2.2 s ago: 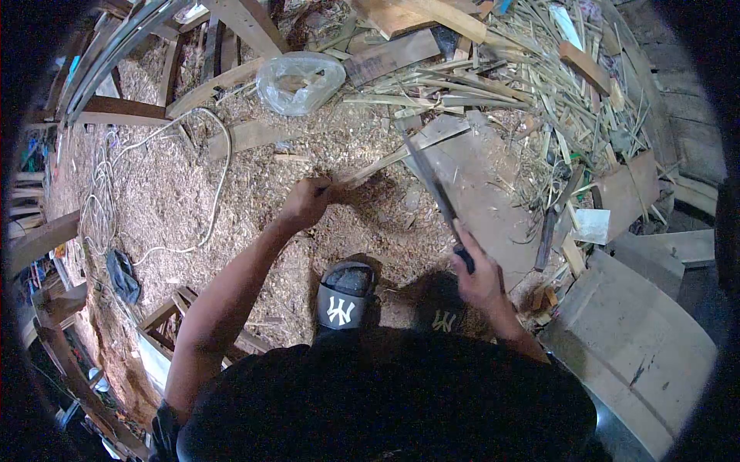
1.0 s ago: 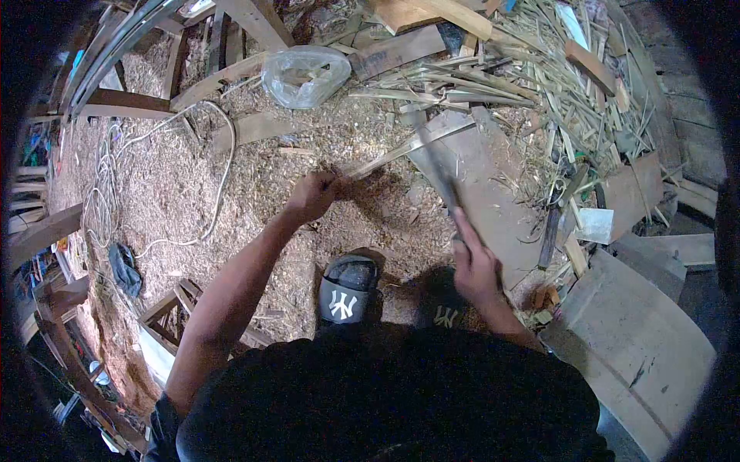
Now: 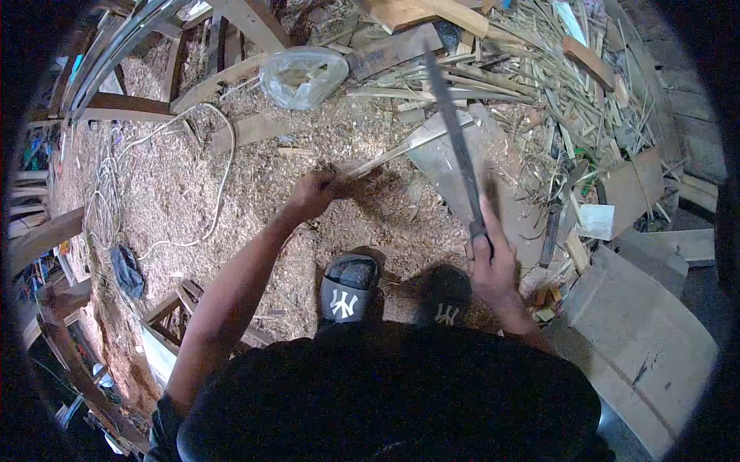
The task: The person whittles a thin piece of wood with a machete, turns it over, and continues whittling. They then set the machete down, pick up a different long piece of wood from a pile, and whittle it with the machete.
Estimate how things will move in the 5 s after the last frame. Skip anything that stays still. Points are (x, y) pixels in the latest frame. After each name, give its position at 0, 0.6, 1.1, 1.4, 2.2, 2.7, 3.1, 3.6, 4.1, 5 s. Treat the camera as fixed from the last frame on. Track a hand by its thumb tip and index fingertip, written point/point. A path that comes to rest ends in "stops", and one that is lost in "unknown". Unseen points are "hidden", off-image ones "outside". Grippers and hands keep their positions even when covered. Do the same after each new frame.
machete with black handle: (462, 156) (468, 149) (458, 164) (435, 185) (448, 172) (444, 188) (438, 193) (440, 194) (453, 193) (476, 198)
right hand: (478, 231)/(479, 199) (484, 231)/(485, 198) (479, 225)/(477, 194) (459, 230)/(457, 203) (473, 226)/(471, 196) (466, 228)/(463, 204) (454, 235)/(453, 207) (466, 236)/(465, 206) (471, 242)/(472, 211) (494, 225)/(486, 200)

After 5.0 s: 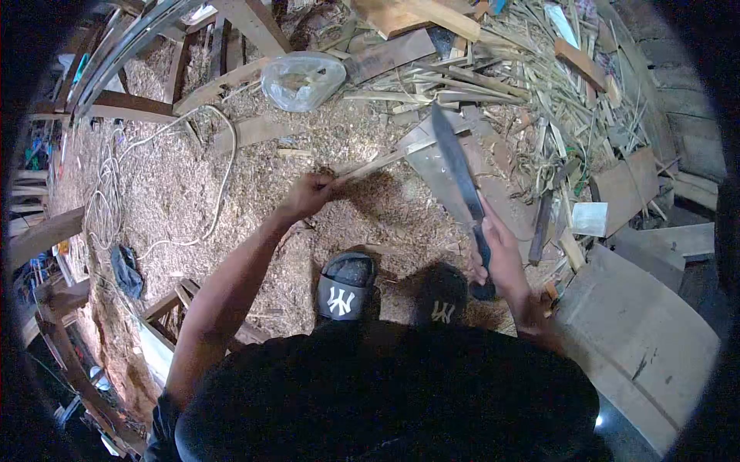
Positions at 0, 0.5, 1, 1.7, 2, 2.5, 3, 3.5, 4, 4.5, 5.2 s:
machete with black handle: (468, 194) (474, 189) (443, 182) (447, 186) (466, 159) (467, 183) (447, 179) (445, 183) (481, 144) (463, 187) (470, 174)
thin pale wood strips: (394, 157) (394, 156) (397, 149) (401, 142) (401, 142) (402, 142) (401, 144) (404, 146) (402, 137) stops
left hand: (342, 179)/(333, 191) (345, 171)/(341, 173) (342, 167)/(338, 161) (335, 168)/(335, 161) (335, 168)/(340, 154) (336, 168)/(339, 159) (343, 173)/(343, 158) (340, 175)/(346, 160) (340, 163)/(341, 156) stops
right hand: (486, 219)/(478, 196) (487, 221)/(487, 195) (455, 228)/(456, 226) (459, 228)/(460, 235) (472, 228)/(470, 228) (481, 205)/(473, 232) (459, 215)/(460, 231) (457, 222)/(464, 226) (489, 210)/(484, 222) (471, 208)/(466, 236) (481, 194)/(486, 222)

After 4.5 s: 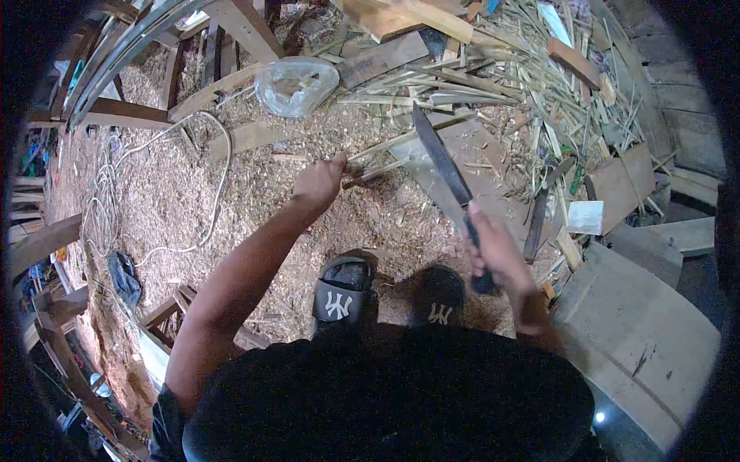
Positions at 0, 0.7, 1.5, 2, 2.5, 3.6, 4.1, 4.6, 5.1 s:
machete with black handle: (458, 189) (465, 176) (459, 175) (441, 186) (459, 194) (457, 198) (440, 190) stops
thin pale wood strips: (398, 140) (399, 141) (401, 131) (402, 154) (400, 152) (398, 156) stops
left hand: (333, 168)/(337, 157) (338, 168)/(340, 161) (343, 160)/(340, 155) (351, 175)/(347, 173) (348, 166)/(345, 159) (352, 168)/(340, 175) (354, 169)/(340, 179) (353, 173)/(336, 183) (354, 172)/(335, 185)
right hand: (466, 211)/(462, 238) (475, 196)/(481, 224) (470, 200)/(477, 229) (451, 228)/(453, 243) (466, 213)/(470, 235) (467, 227)/(466, 242) (456, 238)/(460, 210) (454, 231)/(452, 206) (460, 234)/(460, 207)

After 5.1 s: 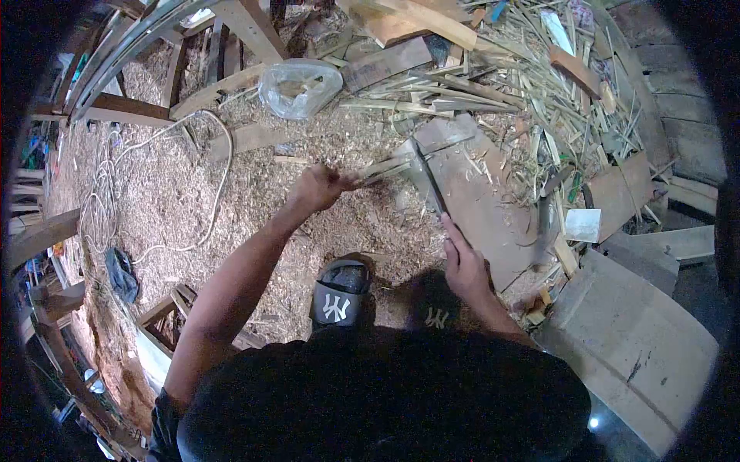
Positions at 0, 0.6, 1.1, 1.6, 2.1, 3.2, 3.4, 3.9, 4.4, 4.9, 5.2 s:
machete with black handle: (436, 195) (435, 194) (491, 154) (475, 163) (449, 190) (478, 183) (477, 183) (478, 183) (478, 176) (450, 180) (434, 178)
thin pale wood strips: (397, 162) (397, 163) (396, 164) (376, 171) (375, 172) (365, 177) (364, 177) (365, 178) (371, 176) (383, 164) (382, 165)
left hand: (355, 176)/(336, 188) (354, 174)/(335, 184) (355, 173)/(335, 184) (354, 176)/(334, 186) (355, 178)/(333, 188) (336, 190)/(330, 182) (336, 191)/(331, 181) (336, 190)/(332, 183) (345, 191)/(341, 187) (350, 170)/(347, 157) (344, 175)/(348, 156)
right hand: (460, 240)/(459, 214) (451, 240)/(449, 215) (487, 251)/(483, 217) (490, 228)/(487, 195) (466, 232)/(462, 205) (494, 220)/(498, 205) (489, 223)/(493, 208) (487, 224)/(490, 208) (474, 216)/(494, 188) (461, 207)/(469, 180) (446, 216)/(449, 187)

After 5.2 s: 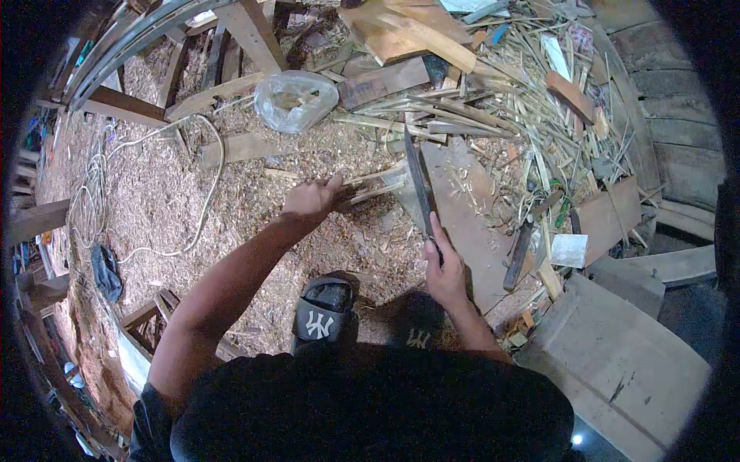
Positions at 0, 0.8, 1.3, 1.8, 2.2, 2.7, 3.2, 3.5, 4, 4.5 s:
machete with black handle: (423, 202) (419, 205) (429, 186) (423, 194) (423, 208) (424, 188) (419, 192) (422, 193) (419, 204) (415, 209)

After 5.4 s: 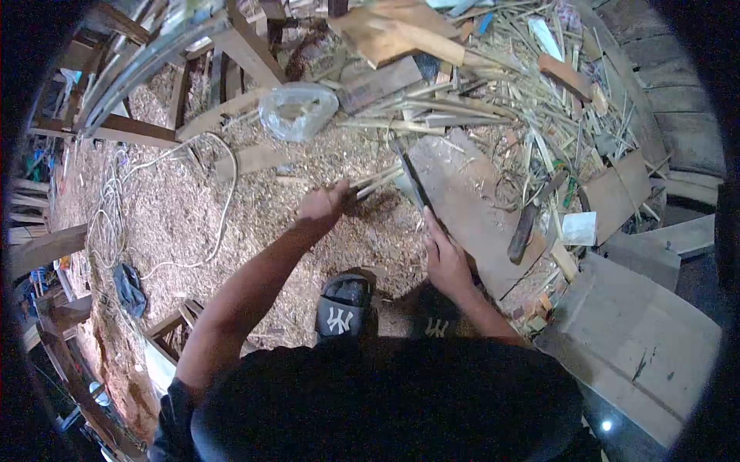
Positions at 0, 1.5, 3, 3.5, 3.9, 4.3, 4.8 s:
machete with black handle: (417, 194) (452, 166) stops
thin pale wood strips: (371, 182) (351, 204) (351, 209) (352, 203) (361, 185) (402, 170) (399, 178)
left hand: (345, 197)/(346, 177) (307, 235)/(307, 229) (309, 227)/(309, 219) (313, 223)/(309, 219) (313, 201)/(318, 196) (338, 183)/(336, 162) (338, 185)/(348, 175)
right hand: (433, 238)/(432, 207) (394, 176)/(396, 174) (395, 195)/(394, 184) (395, 180)/(399, 180) (419, 167)/(413, 167) (454, 168)/(446, 164) (459, 169)/(451, 172)

